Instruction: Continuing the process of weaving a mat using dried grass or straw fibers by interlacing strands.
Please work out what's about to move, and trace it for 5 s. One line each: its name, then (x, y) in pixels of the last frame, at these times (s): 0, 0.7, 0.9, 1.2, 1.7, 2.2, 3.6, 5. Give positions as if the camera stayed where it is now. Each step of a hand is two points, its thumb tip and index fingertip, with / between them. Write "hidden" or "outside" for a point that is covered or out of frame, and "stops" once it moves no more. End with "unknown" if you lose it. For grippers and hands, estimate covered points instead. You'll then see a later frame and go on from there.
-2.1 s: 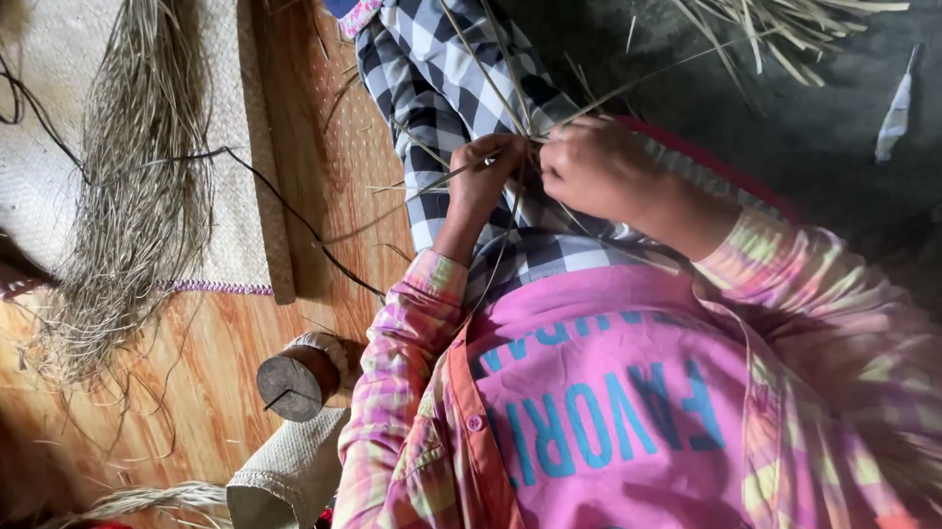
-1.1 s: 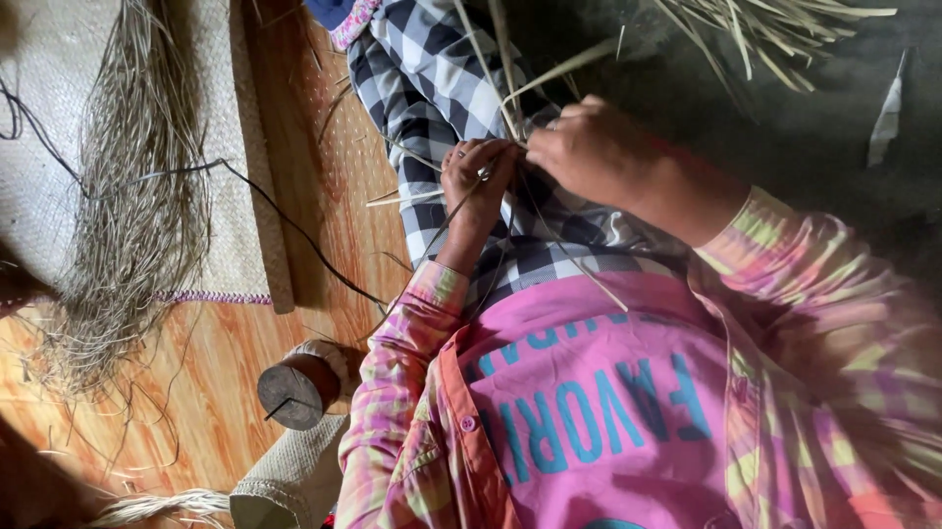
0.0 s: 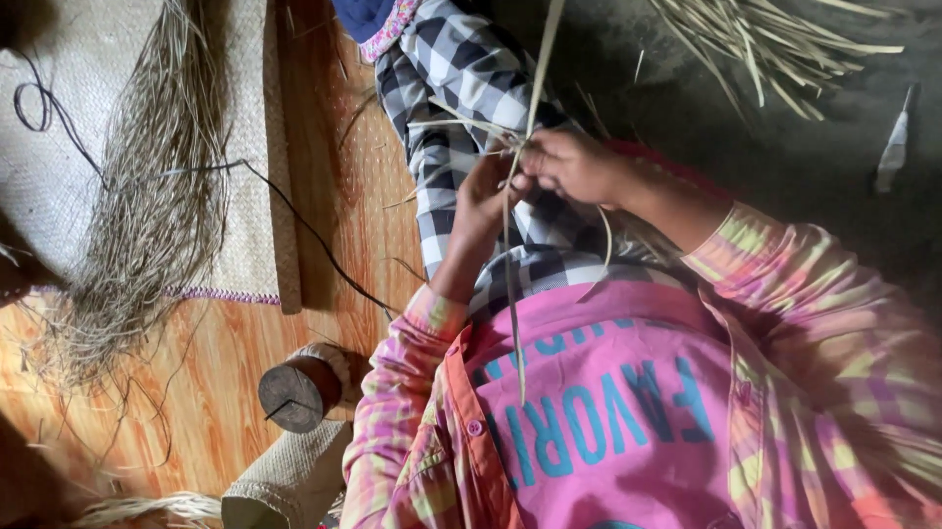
woven straw piece with radiating strands: (520, 144) (550, 168) (541, 166) (539, 166) (536, 170) (541, 169) (530, 169) (537, 187)
single straw strand: hidden hidden hidden hidden hidden hidden (690, 18) (621, 172)
left hand: (538, 176)/(522, 148) (417, 149)/(420, 138) (536, 171)/(525, 170) (537, 168)/(528, 171) (545, 176)/(532, 182) (543, 182)/(543, 175) (537, 175)/(537, 163) (395, 95)/(414, 75)
right hand: (518, 154)/(526, 171) (543, 166)/(565, 185) (545, 172)/(566, 182) (539, 173)/(551, 186) (545, 168)/(554, 152) (558, 169)/(546, 162) (679, 30)/(681, 28) (546, 234)/(552, 240)

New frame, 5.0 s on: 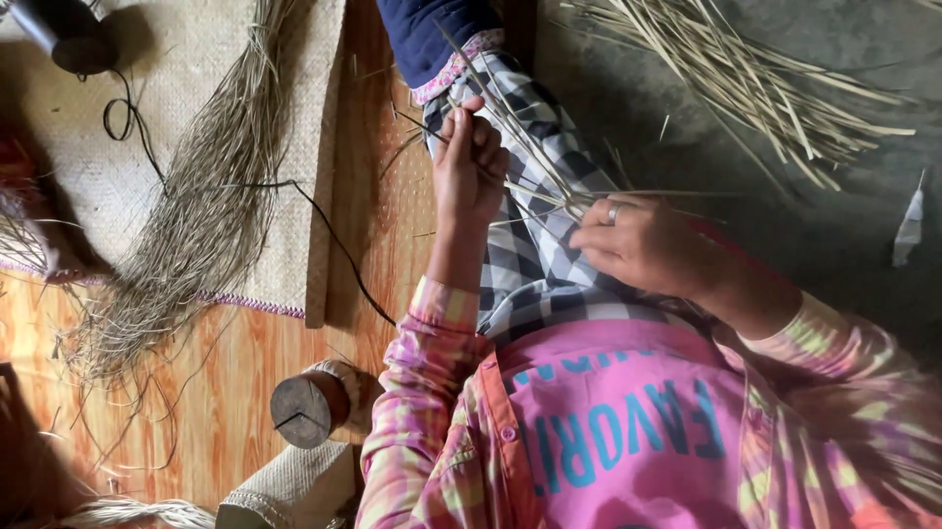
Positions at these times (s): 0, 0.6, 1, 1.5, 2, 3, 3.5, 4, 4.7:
woven straw piece with radiating strands: (571, 203) (571, 184) (569, 183) (568, 193) (571, 195) (568, 190) (570, 195) (559, 196) (566, 191)
single straw strand: (648, 194) (619, 144) (599, 109) (561, 123) (590, 117) (572, 119) (575, 116) hidden hidden
left hand: (457, 113)/(475, 98) (476, 167)/(461, 125) (561, 194)/(557, 195) (552, 211)/(560, 197) (552, 193)/(559, 190) (544, 201)/(559, 196) (557, 219)/(559, 203) (556, 213)/(553, 210) (559, 202)/(559, 197)
right hand: (576, 243)/(580, 250) (736, 109)/(742, 113) (608, 185)/(602, 182) (579, 191)/(573, 190) (576, 199)/(575, 194) (577, 203)/(575, 198) (573, 203)/(569, 198) (555, 208)/(556, 202) (568, 209)/(570, 201)

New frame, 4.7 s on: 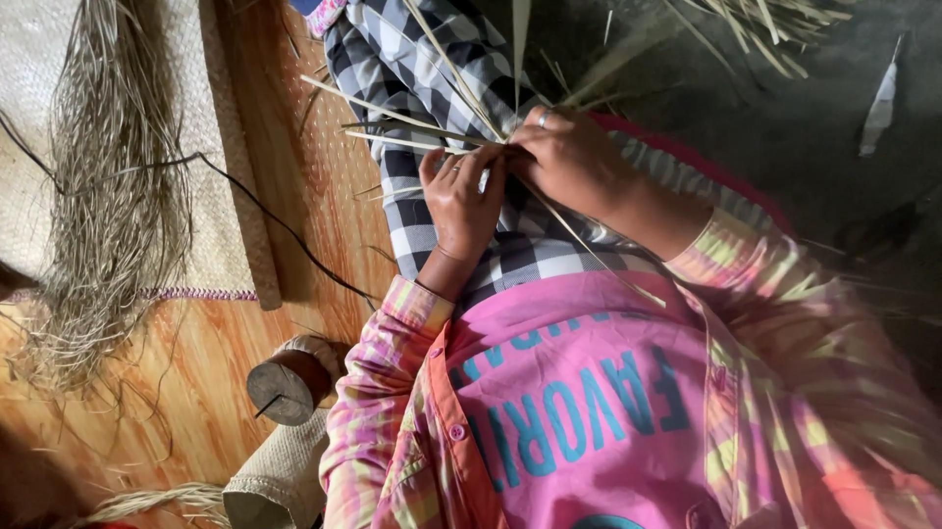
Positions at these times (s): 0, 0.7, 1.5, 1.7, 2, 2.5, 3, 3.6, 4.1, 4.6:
left hand: (501, 154)/(498, 149) (497, 166)/(496, 146) (502, 170)/(505, 157) (501, 168)/(499, 163) (508, 173)/(499, 155) (499, 163)/(501, 148) (502, 159)/(504, 145) (502, 163)/(505, 148) stops
right hand: (515, 157)/(515, 147) (515, 98)/(493, 73) (520, 144)/(506, 141) (518, 157)/(509, 157) (514, 157)/(504, 162) (514, 147)/(520, 148) (522, 192)/(512, 183) (517, 111)/(521, 114) (526, 137)/(532, 140) (541, 133)/(529, 140)

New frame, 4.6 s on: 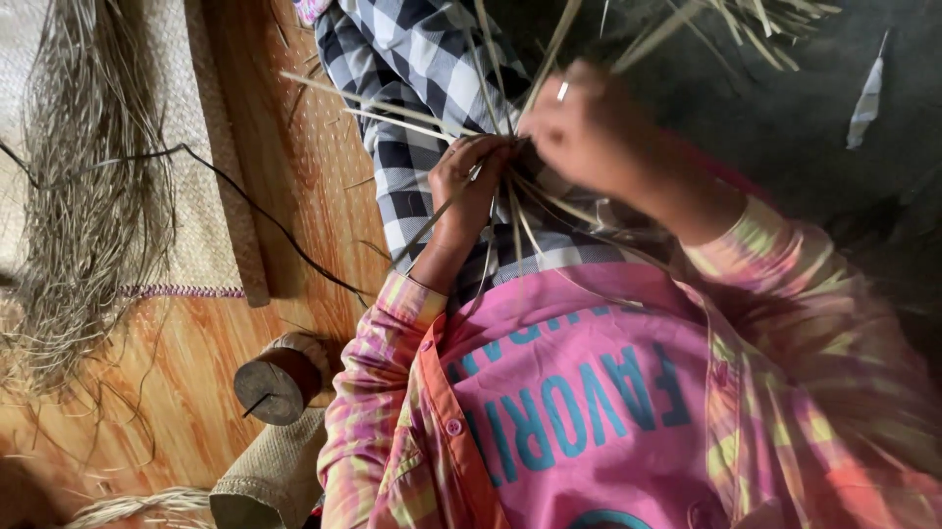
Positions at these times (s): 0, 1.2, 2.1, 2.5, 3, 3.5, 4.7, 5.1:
woven straw piece with radiating strands: (514, 141) (490, 130) (474, 142) (496, 135) (496, 138) (491, 129) (488, 138) (490, 137)
left hand: (504, 155)/(506, 141) (488, 142)/(479, 138) (366, 64)/(352, 36) (385, 78)/(284, 68) (493, 136)/(478, 139) (488, 120)/(483, 137) (501, 137)/(487, 136) (498, 135)/(483, 134)
right hand: (539, 122)/(527, 129) (488, 177)/(502, 167) (491, 168)/(494, 178) (499, 158)/(509, 173) (502, 180)/(517, 180) (518, 158)/(524, 152) outside outside

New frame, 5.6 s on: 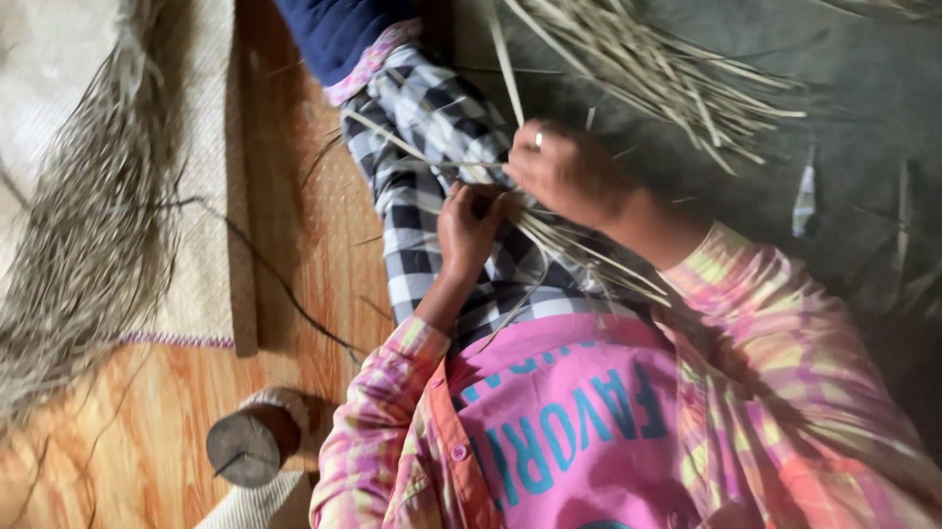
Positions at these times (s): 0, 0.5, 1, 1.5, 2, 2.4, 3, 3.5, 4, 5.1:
single straw strand: (506, 71) (467, 112) (503, 119) (513, 118) (508, 119) hidden hidden hidden hidden hidden
left hand: (514, 197)/(495, 196) (514, 201)/(497, 199) (499, 213)/(500, 196) (492, 218)/(498, 207) (496, 208)/(497, 197) (500, 210)/(496, 204) (498, 209)/(495, 199) (501, 202)/(497, 198) (500, 202)/(498, 200) (491, 211)/(490, 210)
right hand: (511, 169)/(514, 164) (503, 216)/(503, 208) (522, 199)/(513, 199) (510, 195)/(502, 194) (513, 194)/(505, 191) (509, 195)/(506, 189) (512, 200)/(510, 193) (516, 207)/(507, 213) (515, 212)/(522, 208) (522, 212)/(521, 217)

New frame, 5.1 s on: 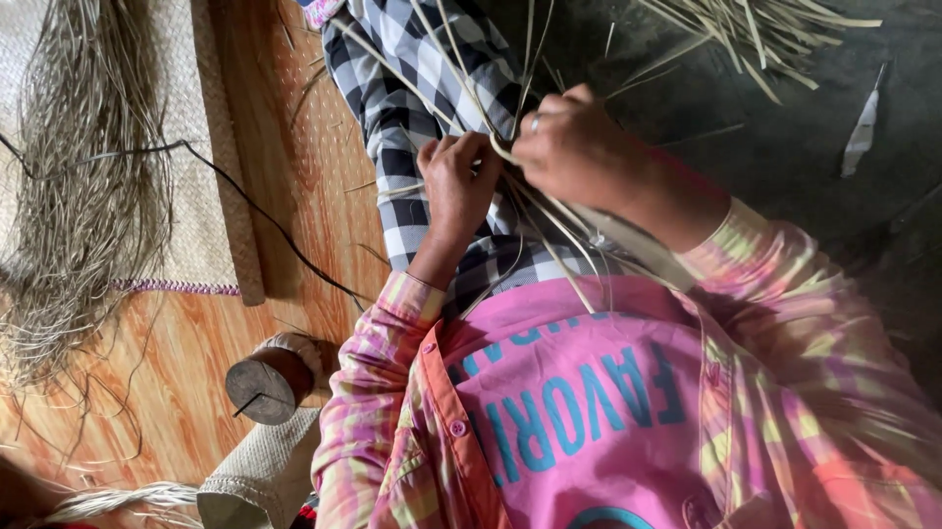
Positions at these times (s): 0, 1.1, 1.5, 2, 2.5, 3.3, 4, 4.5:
left hand: (492, 153)/(491, 151) (494, 162)/(492, 153) (496, 163)/(497, 155) (499, 167)/(498, 151) (493, 154)/(500, 149) (499, 162)/(499, 148) (487, 156)/(481, 145) (482, 150)/(472, 139)
right hand: (528, 154)/(526, 160) (510, 153)/(505, 150) (513, 151)/(505, 151) (501, 148)/(500, 131) (511, 189)/(515, 189) (511, 114)/(523, 121) (523, 120)/(515, 121) (489, 163)/(515, 154)

